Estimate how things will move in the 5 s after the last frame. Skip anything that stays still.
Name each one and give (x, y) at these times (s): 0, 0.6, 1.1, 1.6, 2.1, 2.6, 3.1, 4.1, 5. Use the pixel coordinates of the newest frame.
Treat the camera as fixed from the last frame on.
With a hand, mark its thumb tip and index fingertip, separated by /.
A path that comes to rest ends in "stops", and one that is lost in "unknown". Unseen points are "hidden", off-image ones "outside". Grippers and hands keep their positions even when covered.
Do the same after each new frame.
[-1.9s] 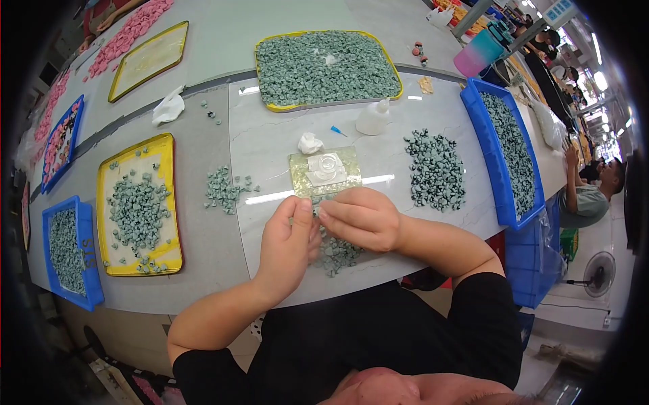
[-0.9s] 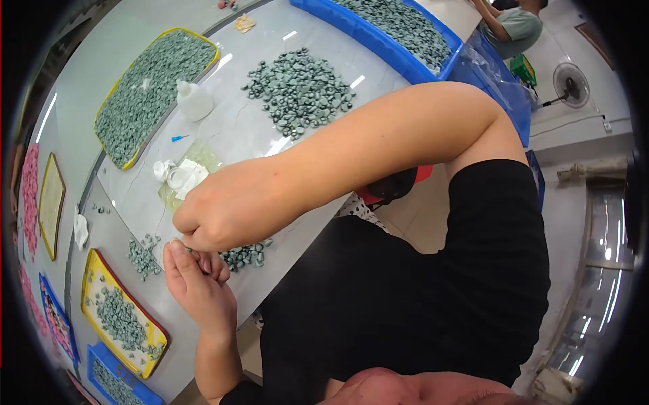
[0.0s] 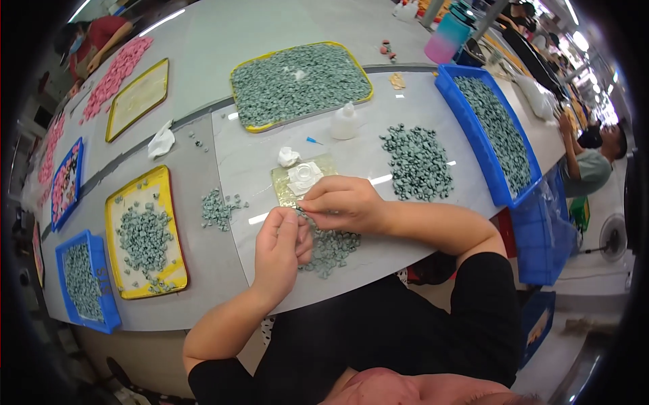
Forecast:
small gray-green plastic piece: (299, 210) (300, 185) hidden hidden hidden hidden hidden hidden hidden
small green and black plastic piece: hidden hidden hidden (296, 200) (280, 202) (282, 173) (275, 182) (261, 213) hidden
left hand: (290, 212)/(298, 222) (299, 193)/(300, 200) (290, 203)/(301, 213) (288, 204)/(299, 208) (276, 202)/(286, 207) (269, 205)/(276, 199) (256, 200)/(262, 216) (250, 206)/(259, 221) (279, 206)/(284, 219)
right hand: (314, 217)/(308, 208) (317, 192)/(310, 183) (383, 158)/(379, 155) (306, 202)/(301, 192) (293, 210)/(286, 200) (302, 183)/(287, 173) (288, 189)/(278, 180) (272, 220)/(263, 213) (335, 173)/(330, 168)

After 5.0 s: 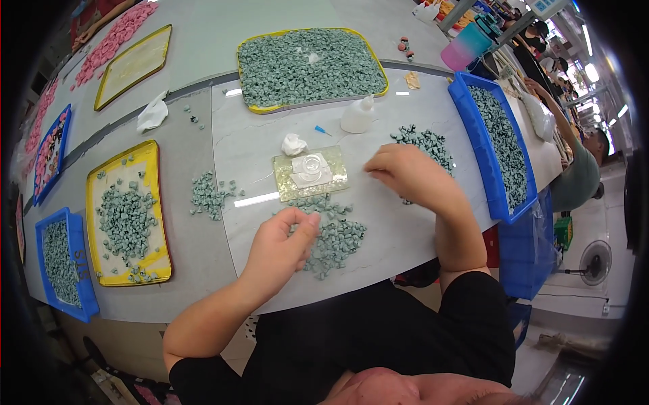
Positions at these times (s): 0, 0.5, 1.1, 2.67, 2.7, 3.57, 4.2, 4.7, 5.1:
small green and black plastic piece: hidden hidden hidden hidden hidden (293, 221) (301, 174) (299, 177) (298, 184)
left hand: (310, 215)/(313, 231) (293, 202)/(306, 199) (309, 210)/(321, 220) (268, 206)/(283, 213) (271, 208)/(286, 215) (288, 216)/(301, 227) (295, 219)/(306, 213) (277, 216)/(283, 218) (265, 208)/(271, 227)
right hand: (375, 179)/(369, 172) (401, 175)/(398, 169) (326, 218)/(313, 204) (303, 204)/(288, 192) (302, 204)/(290, 192) (304, 232)/(301, 219) (329, 188)/(309, 171) (310, 187)/(302, 174) (305, 185)/(303, 187)

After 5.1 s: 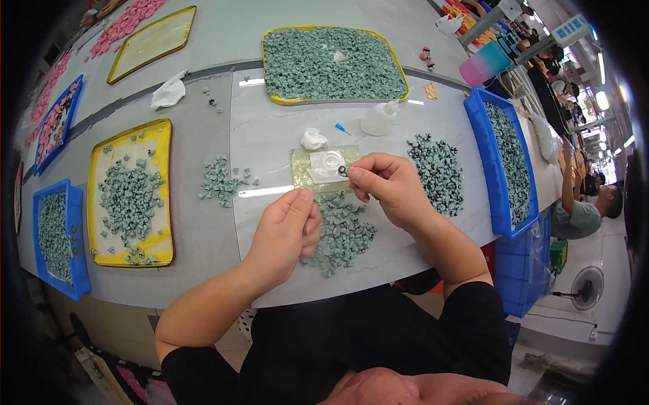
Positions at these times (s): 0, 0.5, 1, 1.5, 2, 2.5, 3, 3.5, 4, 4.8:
small green and black plastic piece: (343, 171) (321, 201) (321, 205) (360, 198) (352, 198) (346, 188) hidden hidden hidden hidden
left hand: (307, 191)/(311, 213) (311, 198)/(312, 224) (309, 200)/(312, 225) (347, 190)/(352, 218) (341, 195)/(349, 220) (339, 194)/(342, 213) (362, 188)/(359, 202) (433, 199)/(438, 203) (452, 212)/(452, 229) (350, 196)/(357, 198)
right hand: (351, 173)/(346, 175) (336, 213)/(331, 202) (332, 219)/(330, 206) (374, 213)/(376, 199) (366, 210)/(365, 195) (356, 200)/(354, 189) (434, 130)/(430, 123) (482, 140)/(477, 127) (471, 223)/(473, 203) (397, 169)/(391, 148)

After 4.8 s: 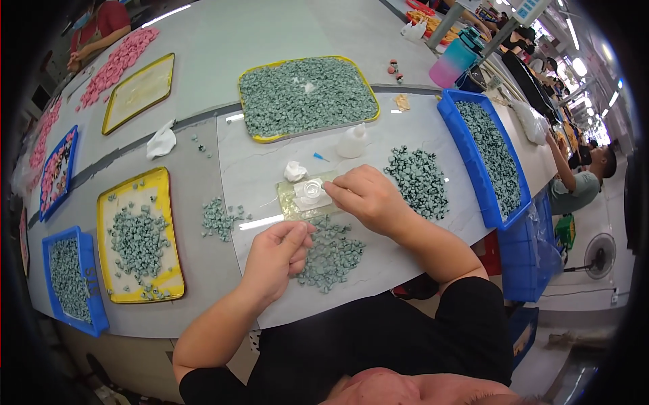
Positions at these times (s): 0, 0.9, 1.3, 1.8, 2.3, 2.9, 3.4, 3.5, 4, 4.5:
small green and black plastic piece: (322, 186) (295, 218) (288, 229) (286, 230) hidden hidden hidden hidden hidden hidden
small green and black plastic piece: hidden hidden hidden hidden hidden (296, 226) (304, 197) (304, 193) (300, 197) (300, 205)
left hand: (303, 229)/(311, 228) (274, 225)/(277, 240) (279, 224)/(285, 240) (280, 226)/(284, 240) (289, 230)/(296, 231) (290, 224)/(301, 229) (287, 226)/(297, 223) (284, 226)/(295, 222) (281, 225)/(286, 219) (278, 220)/(288, 223)
right hand: (341, 200)/(330, 187) (305, 225)/(301, 218) (303, 238)/(295, 230) (302, 237)/(295, 226) (375, 175)/(370, 169) (308, 232)/(300, 222) (321, 213)/(308, 201) (322, 207)/(308, 194) (311, 203)/(305, 193) (309, 211)/(306, 205)

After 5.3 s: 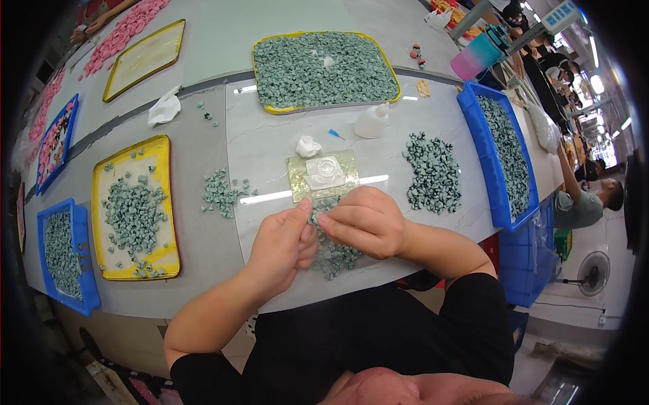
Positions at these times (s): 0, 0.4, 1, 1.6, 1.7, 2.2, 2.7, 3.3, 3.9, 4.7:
small green and black plastic piece: hidden hidden hidden (402, 151) (399, 150) (334, 212) (333, 216) stops
left hand: (305, 199)/(300, 236) (302, 204)/(301, 239) (312, 212)/(311, 241) (321, 216)/(330, 221) (320, 214)/(329, 215) (326, 213)/(335, 225) (324, 213)/(327, 225) (323, 216)/(329, 226) stops
right hand: (332, 230)/(327, 218) (325, 233)/(322, 228) (368, 166)/(359, 153) (410, 153)/(407, 147) (406, 157)/(403, 150) (344, 217)/(338, 206) (341, 220)/(332, 210) (341, 222)/(328, 209) (341, 219)/(331, 208) (337, 225)/(328, 214)

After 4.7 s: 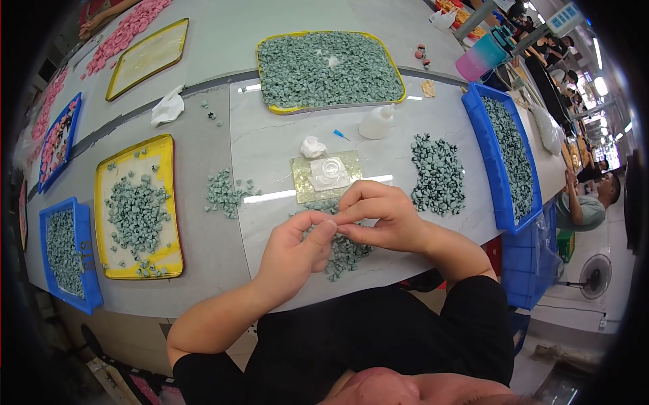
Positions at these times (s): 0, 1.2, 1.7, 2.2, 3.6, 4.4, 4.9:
small green and black plastic piece: (335, 224) (335, 211) (337, 217) (336, 215) (338, 214) (353, 187) (338, 169)
left hand: (327, 223)/(336, 227) (324, 217)/(337, 222) (331, 220)/(335, 227) (328, 216)/(335, 225) (332, 222)/(335, 218) (330, 220)/(339, 216) (313, 216)/(326, 213)
right hand: (344, 230)/(334, 219) (347, 218)/(343, 208) (347, 226)/(346, 219) (345, 222)/(342, 215) (349, 220)/(345, 212) (361, 200)/(357, 191) (358, 188)/(344, 172)

